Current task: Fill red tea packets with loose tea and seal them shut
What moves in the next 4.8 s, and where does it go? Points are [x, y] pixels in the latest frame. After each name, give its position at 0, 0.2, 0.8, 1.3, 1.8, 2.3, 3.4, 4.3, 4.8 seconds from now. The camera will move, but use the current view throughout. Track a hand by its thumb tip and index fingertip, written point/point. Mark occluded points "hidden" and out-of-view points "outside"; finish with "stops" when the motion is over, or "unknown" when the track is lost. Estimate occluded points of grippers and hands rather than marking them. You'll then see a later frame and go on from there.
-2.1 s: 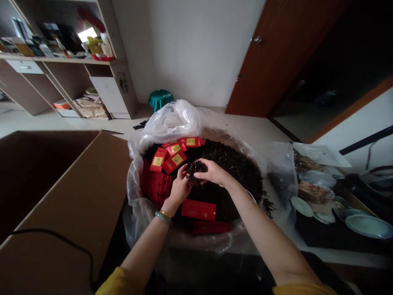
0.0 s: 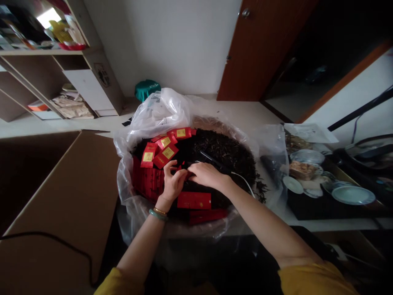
left hand: [184, 173]/[185, 170] [192, 178]/[180, 158] [189, 177]/[189, 169] [188, 175]/[185, 169] [190, 175]/[187, 171] [183, 171]/[185, 170] [181, 171]/[184, 170] [186, 170]/[184, 166] [185, 169]/[183, 169]
right hand: [190, 177]/[190, 177] [188, 169]/[191, 173] [188, 176]/[186, 171] [194, 168]/[185, 162] [192, 168]/[191, 173] [197, 168]/[192, 168] [195, 161]/[189, 156] [201, 167]/[199, 164] [191, 168]/[190, 167]

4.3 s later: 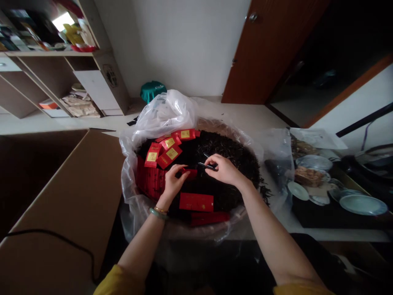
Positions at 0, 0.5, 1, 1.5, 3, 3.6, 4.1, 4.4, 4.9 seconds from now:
red tea packet: [190, 174] [191, 173] [198, 177] [192, 180] [188, 181] [188, 179] [190, 180] [190, 177] [190, 180]
black handheld heat sealer: [212, 165] [212, 165] [212, 165] [212, 165] [197, 166] [196, 164] [199, 165] [204, 160] [200, 166]
left hand: [188, 171]/[187, 167] [188, 169]/[186, 169] [195, 165]/[193, 166] [200, 178]/[198, 174] [198, 174]/[195, 170] [192, 165]/[191, 163] [195, 167]/[193, 164] [196, 169]/[193, 168] [197, 171]/[195, 167]
right hand: [204, 169]/[202, 166] [194, 169]/[192, 168] [200, 164]/[201, 166] [194, 168]/[194, 170] [194, 170]/[194, 166] [196, 168]/[195, 164] [197, 168]/[195, 164] [200, 166]/[199, 159] [197, 169]/[196, 165]

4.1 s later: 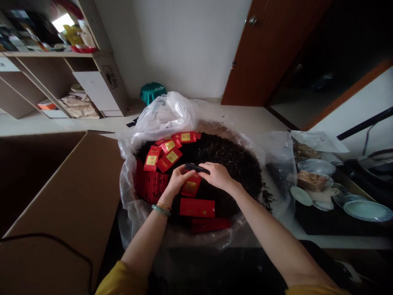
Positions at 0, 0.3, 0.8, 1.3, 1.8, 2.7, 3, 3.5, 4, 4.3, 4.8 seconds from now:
red tea packet: [191, 185] [192, 182] [191, 185] [191, 183] [198, 184] [156, 150] stops
red tea packet: [197, 208] [197, 208] [197, 208] [197, 208] [197, 208] [197, 208] [201, 175] [197, 177] [196, 180] [198, 175] [201, 175]
black handheld heat sealer: [200, 170] [206, 164] [202, 170] [210, 168] [211, 170] [213, 174] stops
left hand: [196, 172]/[195, 168] [198, 174]/[194, 172] [199, 175]/[196, 171] [192, 167]/[192, 168] [192, 166]/[198, 170] [182, 162]/[174, 151] [192, 170]/[193, 164] [197, 174]/[196, 173] [197, 174]/[196, 173] [195, 173]/[197, 173] [200, 180]/[199, 166]
right hand: [199, 173]/[196, 168] [201, 170]/[200, 162] [199, 173]/[197, 168] [208, 173]/[209, 164] [200, 168]/[200, 170] [199, 201]/[192, 196] [201, 178]/[199, 176] [204, 171]/[200, 158] [203, 171]/[204, 176] [199, 176]/[201, 177] [200, 173]/[197, 172]

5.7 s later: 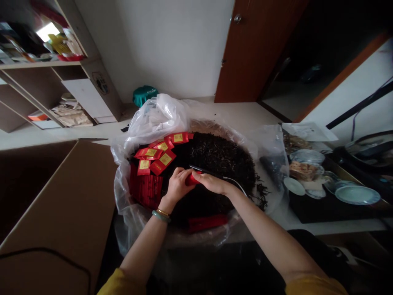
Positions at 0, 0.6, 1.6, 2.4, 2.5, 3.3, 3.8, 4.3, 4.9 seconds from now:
red tea packet: [192, 178] [185, 171] [186, 172] [184, 173] [184, 173] [184, 173] [183, 174] [189, 175] [189, 183]
handful of loose tea: hidden hidden [205, 169] [193, 168] [192, 169] hidden hidden hidden hidden
left hand: [193, 181]/[194, 171] [188, 175]/[184, 164] [190, 178]/[185, 167] [191, 179]/[185, 166] [191, 179]/[185, 165] [192, 181]/[185, 162] [188, 175]/[185, 162] [191, 183]/[194, 172] [189, 174]/[189, 172]
right hand: [194, 169]/[188, 183] [205, 177]/[197, 166] [203, 176]/[199, 171] [193, 170]/[184, 165] [192, 171]/[182, 167] [188, 178]/[187, 173] [197, 173]/[195, 170] [195, 168]/[198, 171] [191, 172]/[195, 172]

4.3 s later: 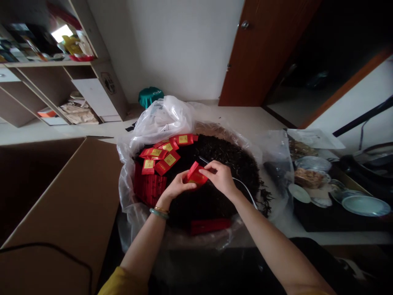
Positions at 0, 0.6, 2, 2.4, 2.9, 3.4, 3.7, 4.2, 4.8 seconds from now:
red tea packet: [195, 176] [194, 184] [189, 183] [191, 186] [193, 189] [193, 190] [193, 190] [191, 190] [187, 186]
black handheld heat sealer: [208, 162] [208, 162] [207, 166] [198, 177] [197, 175] [198, 176] [198, 175] [197, 174] [207, 166]
left hand: [196, 184]/[199, 174] [194, 176]/[193, 174] [196, 180]/[196, 175] [199, 187]/[198, 183] [200, 189]/[199, 184] [200, 190]/[200, 184] [200, 187]/[199, 181] [193, 175]/[193, 172] [190, 170]/[189, 171]
right hand: [200, 170]/[203, 173] [196, 174]/[199, 173] [211, 171]/[210, 160] [202, 182]/[199, 171] [200, 180]/[196, 173] [201, 181]/[198, 174] [201, 180]/[197, 173] [200, 180]/[196, 173] [208, 174]/[207, 164]

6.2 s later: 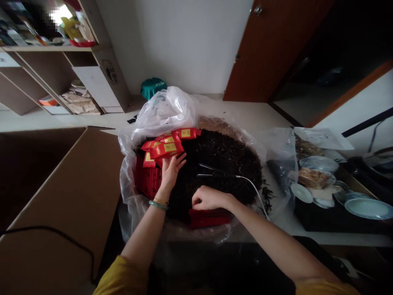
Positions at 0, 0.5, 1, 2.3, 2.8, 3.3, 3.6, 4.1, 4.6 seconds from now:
red tea packet: [166, 147] [164, 163] stops
red tea packet: [208, 215] [205, 196] [200, 186] [195, 174] [198, 172] [195, 170] [197, 169] [198, 177] [193, 173]
left hand: [176, 156]/[174, 153] [183, 161]/[187, 155] [198, 174]/[194, 178] [196, 177]/[188, 182] [191, 176]/[189, 179] [189, 174]/[186, 176] [194, 177]/[184, 159] [197, 182]/[195, 166] [193, 178]/[192, 166]
right hand: [195, 208]/[192, 211] [198, 188]/[195, 188] [201, 172]/[194, 166] [201, 168]/[203, 176] [197, 178]/[200, 178] [198, 172]/[196, 176] [203, 162]/[198, 169] [196, 169]/[189, 175] [208, 156]/[196, 175]

